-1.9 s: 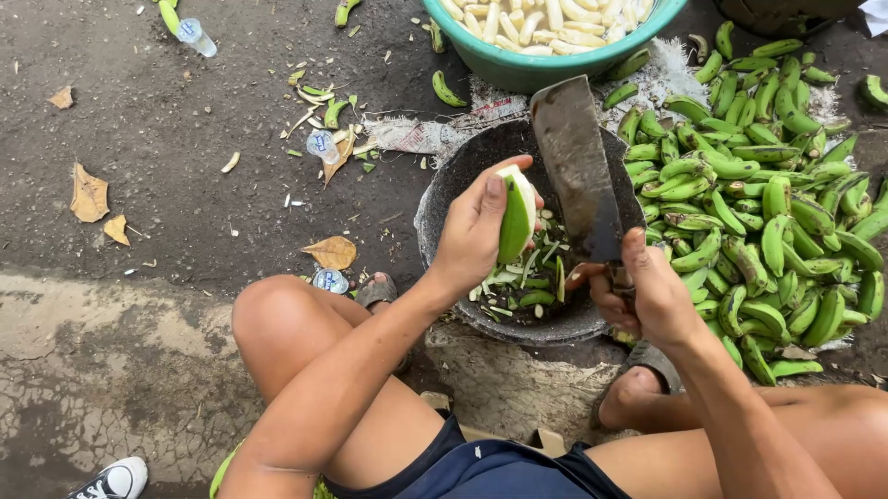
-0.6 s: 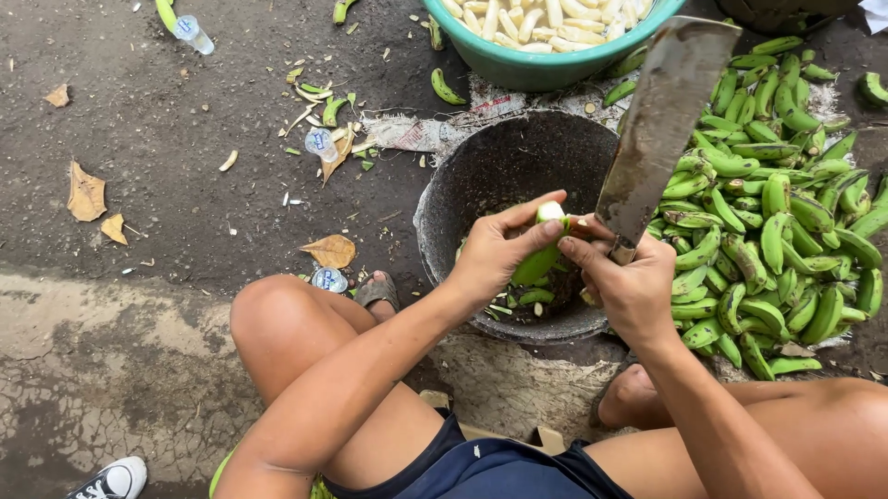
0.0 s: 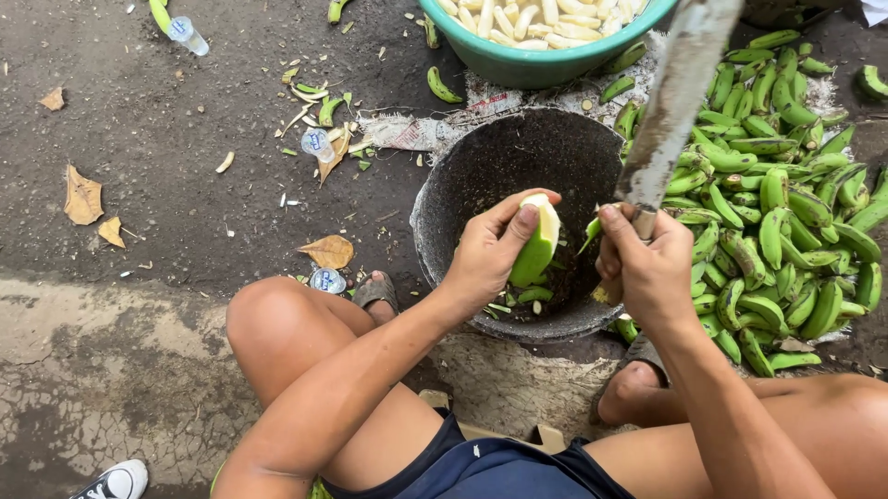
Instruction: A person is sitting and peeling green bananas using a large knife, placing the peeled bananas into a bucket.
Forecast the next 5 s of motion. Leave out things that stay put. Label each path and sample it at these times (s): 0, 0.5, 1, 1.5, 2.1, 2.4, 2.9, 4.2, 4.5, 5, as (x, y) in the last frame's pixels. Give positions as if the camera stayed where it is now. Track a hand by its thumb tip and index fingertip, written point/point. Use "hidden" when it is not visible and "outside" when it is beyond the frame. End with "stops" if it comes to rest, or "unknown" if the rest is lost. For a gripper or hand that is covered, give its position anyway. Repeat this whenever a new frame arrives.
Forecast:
large cleaver knife: (672, 118) (527, 203) (517, 206) (509, 205) (505, 206) (558, 185) (544, 217) (627, 136) (601, 139) (659, 124)
green banana: (536, 240) (476, 197) (476, 201) (470, 193) (481, 203) (501, 206) (478, 196) (541, 243) (538, 244) (534, 231)
left hand: (534, 202)/(552, 193) (419, 165)/(472, 153) (424, 171)/(477, 152) (430, 172)/(473, 158) (448, 185)/(489, 175) (455, 169)/(501, 145) (423, 163)/(485, 153) (551, 198)/(572, 200) (533, 206)/(557, 212) (531, 194)/(563, 210)
right hand: (608, 206)/(603, 226) (579, 234)/(554, 322) (565, 238)/(551, 327) (552, 240)/(537, 327) (550, 239)/(524, 325) (580, 243)/(542, 292) (605, 250)/(545, 328) (547, 238)/(560, 217) (548, 237)/(554, 232) (555, 240)/(558, 255)

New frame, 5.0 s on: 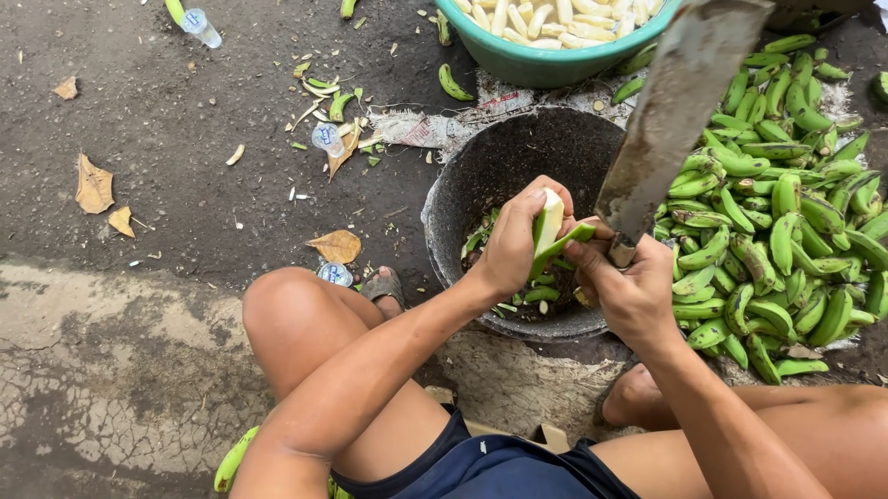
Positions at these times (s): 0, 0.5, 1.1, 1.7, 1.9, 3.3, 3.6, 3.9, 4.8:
large cleaver knife: (674, 125) (601, 152) (524, 202) (588, 173) (609, 173) (584, 183) (547, 225) (542, 232) (645, 128)
green banana: (545, 230) (501, 210) (488, 208) (512, 201) (513, 212) (505, 222) (484, 205) (487, 210) (553, 249)
left hand: (544, 193)/(575, 210) (477, 161)/(523, 170) (450, 151)/(498, 167) (473, 157)/(526, 161) (480, 167)/(528, 182) (467, 166)/(527, 178) (439, 155)/(503, 164) (460, 157)/(506, 168) (546, 208)/(562, 225)
right hand: (567, 239)/(570, 254) (613, 226)/(576, 257) (575, 250)/(521, 318) (593, 244)/(562, 290) (572, 262)/(560, 278) (631, 239)/(553, 286) (596, 259)/(543, 315) (590, 257)/(558, 324) (563, 233)/(569, 236)

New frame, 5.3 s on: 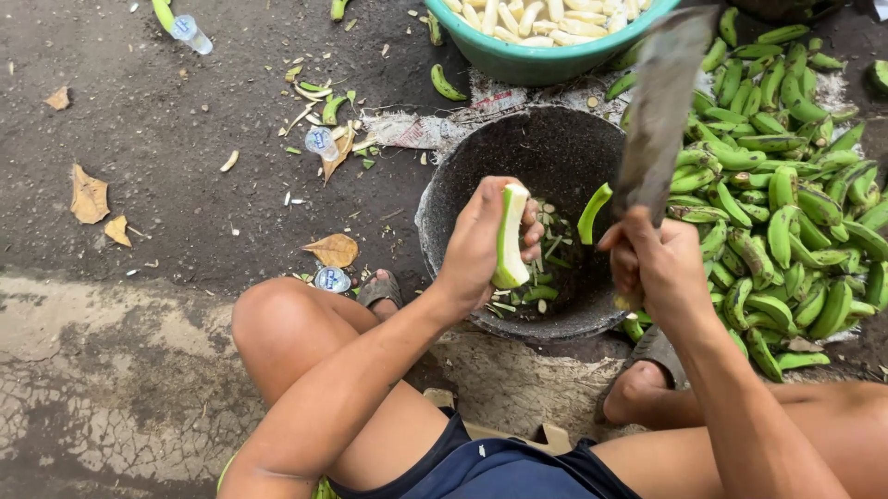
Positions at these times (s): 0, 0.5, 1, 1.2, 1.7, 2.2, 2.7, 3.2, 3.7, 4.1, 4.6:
large cleaver knife: (658, 125) (534, 228) (539, 239) (611, 184) (636, 135) (630, 140) (521, 213) (497, 222) (508, 246) (553, 176) (649, 132)
green banana: (511, 236) (476, 208) (483, 217) (502, 221) (547, 252) (489, 215) (486, 228) (494, 242) (511, 206) (522, 237) (523, 239)
left hand: (484, 178)/(529, 193) (444, 160)/(489, 164) (473, 158)/(512, 178) (486, 174)/(520, 191) (546, 214)/(566, 227) (452, 160)/(506, 167) (459, 169)/(501, 180) (467, 169)/(507, 175) (481, 169)/(531, 178) (509, 192)/(537, 192) (509, 207)/(538, 227)
right hand: (632, 207)/(606, 249) (590, 256)/(573, 341) (564, 273)/(576, 297) (568, 258)/(571, 260) (555, 237)/(564, 245) (586, 228)/(593, 258) (572, 248)/(540, 329) (545, 250)/(522, 320) (558, 283)/(590, 291) (584, 228)/(602, 250) (644, 209)/(610, 214)

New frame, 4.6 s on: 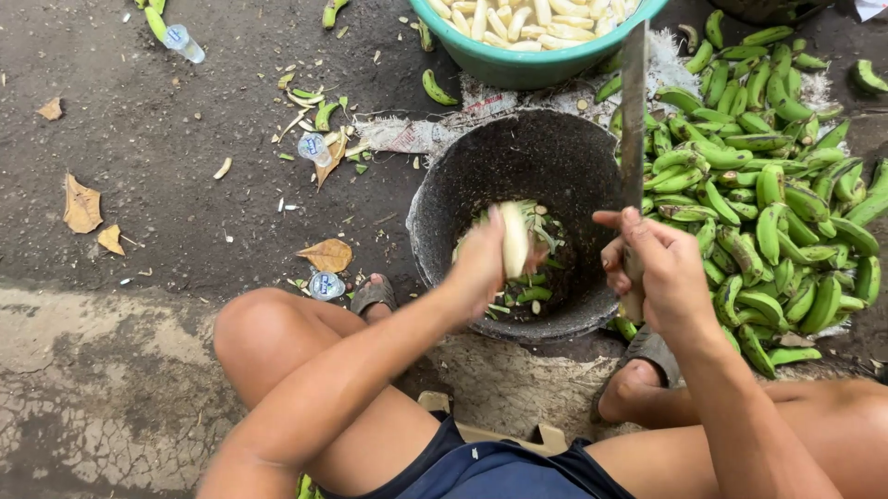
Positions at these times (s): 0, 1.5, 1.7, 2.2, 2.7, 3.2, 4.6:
large cleaver knife: (633, 132) (646, 276) (691, 244) (707, 176) (551, 225) (519, 264) (539, 263)
green banana: hidden hidden hidden (547, 265) (544, 262) (542, 254) (541, 246)
left hand: (499, 208)/(528, 227) (532, 226)/(540, 221) (540, 229)/(545, 224) (577, 263)/(568, 255) (563, 289)/(558, 285) (555, 278)/(541, 270) (546, 282)/(561, 213)
right hand: (630, 208)/(597, 213) (630, 294)/(640, 295) (661, 268)/(667, 281) (637, 274)/(635, 258) (577, 278)/(581, 293) (563, 289)/(596, 309) (582, 293)/(612, 310)

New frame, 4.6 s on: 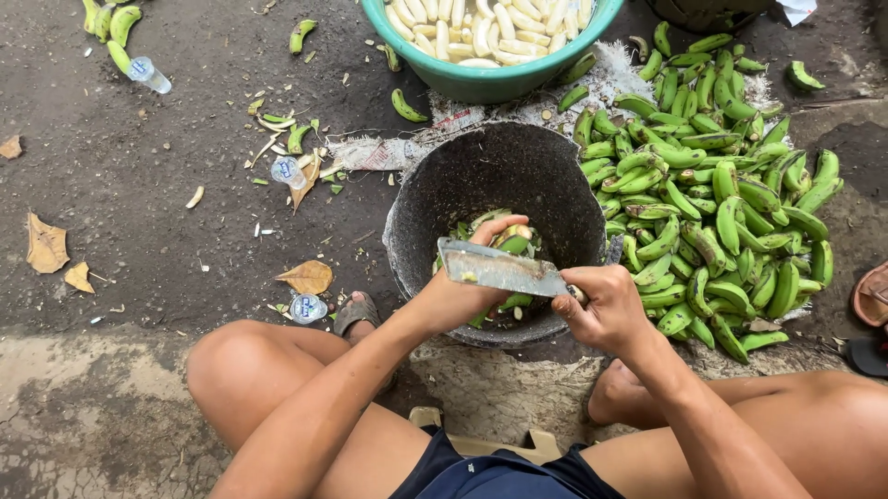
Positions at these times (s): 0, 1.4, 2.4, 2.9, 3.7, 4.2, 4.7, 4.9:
large cleaver knife: (506, 270) (513, 254) (509, 259) (508, 251) (504, 258) (499, 261) (536, 254) (522, 252)
green banana: (505, 254) (504, 293) (435, 213) (419, 199) (437, 206) (420, 203) (400, 199) (420, 200)
left hand: (513, 289)/(522, 221) (532, 299)/(525, 215) (462, 225)/(451, 188) (387, 198)/(418, 156) (409, 192)/(443, 176) (378, 175)/(413, 168) (345, 158)/(379, 160) (381, 175)/(428, 172)
right hand: (548, 298)/(580, 311) (555, 278)/(588, 288) (555, 287)/(526, 325) (560, 280)/(548, 322) (556, 285)/(532, 332) (550, 291)/(541, 332) (585, 286)/(541, 336) (576, 284)/(530, 336)

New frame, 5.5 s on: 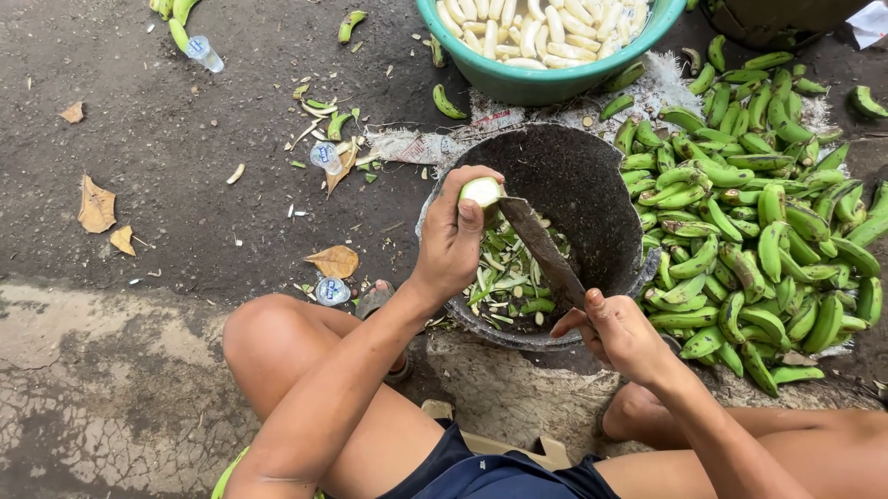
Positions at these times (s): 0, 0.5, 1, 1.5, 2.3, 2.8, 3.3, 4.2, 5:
large cleaver knife: (544, 255) (541, 253) (550, 251) (532, 255) (549, 259) (539, 265) (554, 251) (557, 251) (528, 267)
green banana: (483, 200) (447, 185) (484, 190) (464, 183) (489, 197) (448, 184) (489, 199) (470, 199) (450, 186)
left hand: (466, 203)/(502, 180) (384, 158)/(455, 148) (461, 187)/(501, 170) (420, 165)/(479, 156) (468, 191)/(506, 178) (384, 140)/(443, 136) (472, 191)/(507, 182) (432, 162)/(484, 166) (381, 148)/(436, 141)
right hand: (593, 289)/(558, 337) (586, 284)/(598, 332) (596, 290)/(547, 343) (574, 291)/(569, 329) (599, 294)/(554, 345) (582, 296)/(575, 335) (606, 291)/(559, 345) (608, 290)/(560, 340) (574, 303)/(555, 341)

